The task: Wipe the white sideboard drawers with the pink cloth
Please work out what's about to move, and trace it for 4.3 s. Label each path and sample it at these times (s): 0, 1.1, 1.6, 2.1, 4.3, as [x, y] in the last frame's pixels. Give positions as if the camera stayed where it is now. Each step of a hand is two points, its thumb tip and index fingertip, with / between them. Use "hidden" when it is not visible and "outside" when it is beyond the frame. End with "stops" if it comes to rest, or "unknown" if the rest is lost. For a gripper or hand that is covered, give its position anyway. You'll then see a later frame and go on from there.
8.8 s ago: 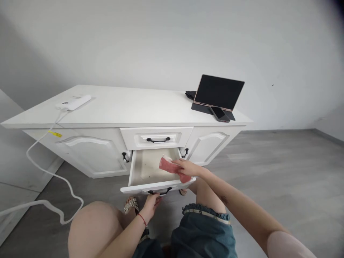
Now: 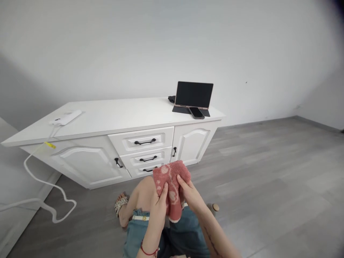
pink patterned cloth: [172, 185] [168, 204] [178, 191] [169, 189] [144, 211]
left hand: [165, 182]/[164, 178] [158, 188]/[161, 182] [155, 197]/[150, 190] [141, 192]/[140, 189] [151, 177]/[147, 176]

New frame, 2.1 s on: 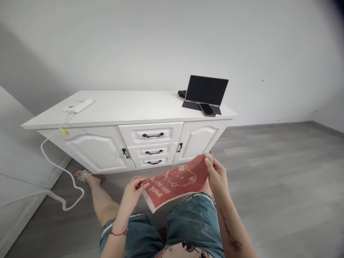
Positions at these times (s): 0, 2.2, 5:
pink patterned cloth: [176, 182] [157, 200] hidden
left hand: [150, 182]/[148, 179] [164, 169]/[159, 168] [153, 139]/[150, 139]

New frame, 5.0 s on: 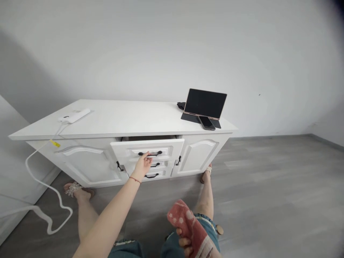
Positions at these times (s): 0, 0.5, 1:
white drawer with black handle: [149, 150] [149, 170] [146, 180]
left hand: [149, 153]/[147, 153] [150, 173]/[146, 178] [151, 183]/[145, 188]

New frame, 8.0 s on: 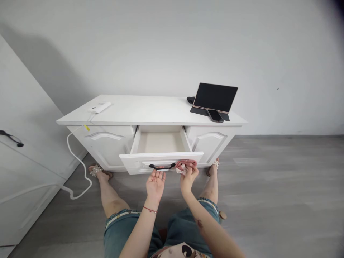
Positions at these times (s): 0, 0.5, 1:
left hand: [156, 176]/[155, 169] [149, 181]/[149, 171] [129, 182]/[126, 182]

